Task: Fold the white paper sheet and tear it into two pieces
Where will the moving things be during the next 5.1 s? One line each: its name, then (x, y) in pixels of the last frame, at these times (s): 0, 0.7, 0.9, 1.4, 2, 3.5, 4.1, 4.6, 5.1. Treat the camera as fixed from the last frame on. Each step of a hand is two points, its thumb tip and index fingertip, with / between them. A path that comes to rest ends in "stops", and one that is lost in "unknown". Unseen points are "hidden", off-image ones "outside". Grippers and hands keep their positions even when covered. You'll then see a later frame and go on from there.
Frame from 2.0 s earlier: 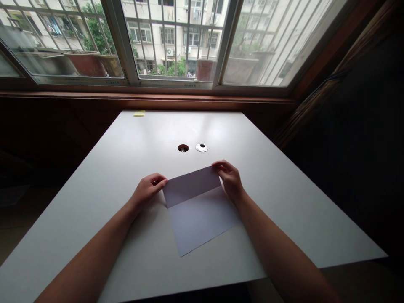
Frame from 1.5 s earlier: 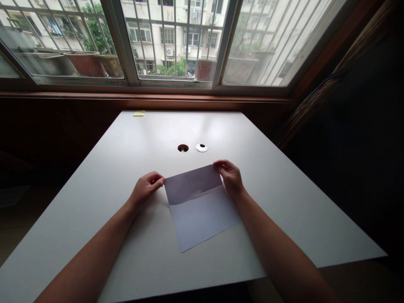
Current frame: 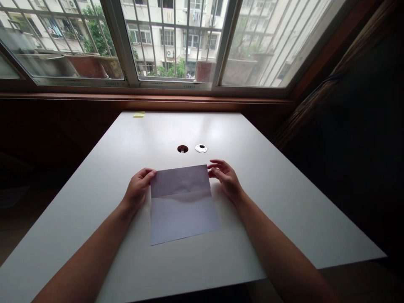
white paper sheet: (182, 203) (175, 201) (175, 203) (190, 205) (191, 205) (193, 181) (180, 176) (184, 170) (185, 172)
left hand: (156, 172)/(157, 175) (151, 169)/(150, 172) (153, 170)/(151, 173) (156, 177)/(160, 172) (159, 178)/(163, 173) (167, 190)/(172, 187) (159, 183)/(163, 176) (165, 183)/(165, 184) (162, 176)/(158, 167)
right hand: (214, 169)/(212, 162) (206, 185)/(202, 165) (205, 185)/(201, 164) (208, 175)/(205, 170) (210, 169)/(207, 170) (212, 170)/(216, 159) (203, 182)/(195, 179) (200, 184)/(200, 183) (206, 176)/(206, 181)

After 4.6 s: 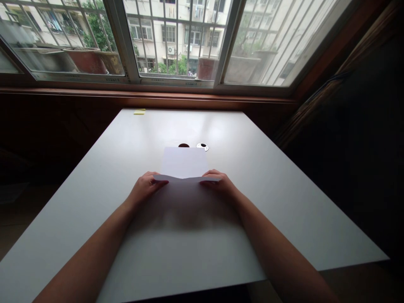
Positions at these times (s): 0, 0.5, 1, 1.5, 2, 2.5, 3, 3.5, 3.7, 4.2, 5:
left hand: (166, 181)/(166, 182) (164, 175)/(159, 165) (169, 182)/(167, 168) (172, 182)/(172, 175) (175, 189)/(174, 174) (175, 187)/(176, 183) (175, 189)/(180, 184) (175, 189)/(178, 187) stops
right hand: (202, 183)/(201, 182) (208, 175)/(208, 180) (211, 171)/(209, 176) (204, 177)/(205, 163) (189, 190)/(183, 180) (189, 189)/(183, 181) (190, 188)/(182, 183) (189, 190)/(183, 186) (189, 190)/(182, 187) (189, 191)/(182, 186) (190, 190)/(186, 188)

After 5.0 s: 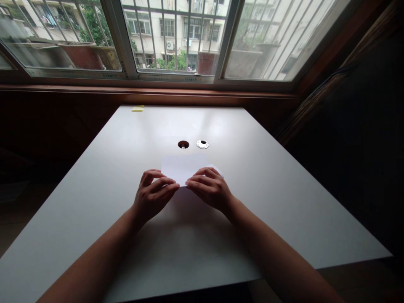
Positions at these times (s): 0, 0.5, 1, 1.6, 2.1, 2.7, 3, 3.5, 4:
white paper sheet: (185, 171) (183, 167) (182, 169) (181, 169) (180, 170) (184, 169) (190, 167) (192, 166) (180, 169)
left hand: (175, 188)/(180, 187) (168, 181)/(172, 180) (174, 186)/(181, 185) (175, 188)/(180, 187) (176, 189)/(181, 187) (170, 185)/(174, 184) (165, 182)/(170, 181) (159, 178)/(162, 176) (175, 187)/(182, 184)
right hand: (191, 187)/(187, 186) (201, 181)/(198, 180) (193, 186)/(189, 185) (191, 189)/(184, 188) (190, 189)/(186, 189) (199, 184)/(196, 184) (205, 181)/(202, 181) (206, 180)/(204, 180) (189, 186)/(185, 186)

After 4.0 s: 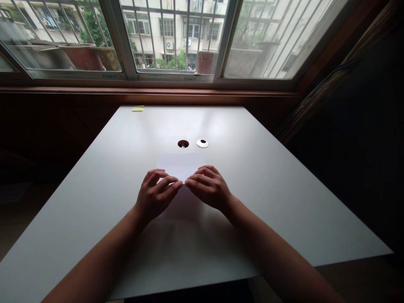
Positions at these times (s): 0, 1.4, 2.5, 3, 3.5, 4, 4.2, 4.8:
white paper sheet: (181, 168) (176, 166) (192, 162) (188, 162) (183, 164) (182, 167) (182, 168) (177, 165)
left hand: (176, 186)/(184, 183) (170, 182)/(175, 180) (164, 176)/(167, 175) (168, 180)/(171, 175) (171, 182)/(174, 181) (178, 187)/(182, 185) (179, 187)/(184, 185) (170, 182)/(176, 180)
right hand: (191, 185)/(186, 185) (206, 179)/(203, 176) (220, 168)/(216, 168) (214, 171)/(210, 170) (206, 175)/(202, 174) (193, 185)/(188, 185) (191, 187)/(186, 187) (204, 178)/(200, 179)

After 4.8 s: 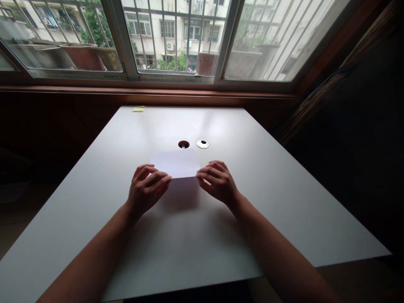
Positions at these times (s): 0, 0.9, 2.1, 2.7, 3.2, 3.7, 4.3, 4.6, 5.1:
white paper sheet: (174, 165) (178, 165) (193, 160) (186, 162) (176, 166) (167, 161) (174, 166) (168, 168) (187, 162)
left hand: (167, 181)/(173, 179) (170, 181)/(174, 180) (160, 175)/(165, 173) (169, 180)/(174, 173) (173, 183)/(179, 183) (164, 176)/(169, 175) (173, 183)/(179, 182) (175, 186)/(181, 185) (163, 178)/(168, 177)
right hand: (201, 178)/(197, 179) (194, 180)/(189, 180) (210, 173)/(207, 173) (199, 178)/(195, 178) (189, 183)/(185, 184) (217, 167)/(213, 168) (193, 181)/(190, 180) (188, 186)/(183, 185) (212, 170)/(208, 170)

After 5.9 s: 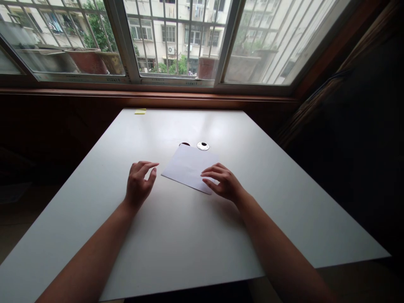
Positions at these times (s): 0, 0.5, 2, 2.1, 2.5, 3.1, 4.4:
white paper sheet: (191, 168) (188, 166) (186, 163) (183, 162) (178, 165) (178, 176) (184, 176)
left hand: (154, 169)/(159, 165) (161, 178)/(162, 165) (164, 177)/(157, 158) (164, 176)/(158, 160) (160, 177)/(167, 176) (159, 175)/(162, 177) (166, 175)/(155, 160)
right hand: (205, 182)/(200, 178) (201, 188)/(197, 172) (210, 169)/(213, 154) (212, 167)/(215, 153) (219, 165)/(211, 172) (210, 168)/(207, 162) (197, 188)/(196, 169)

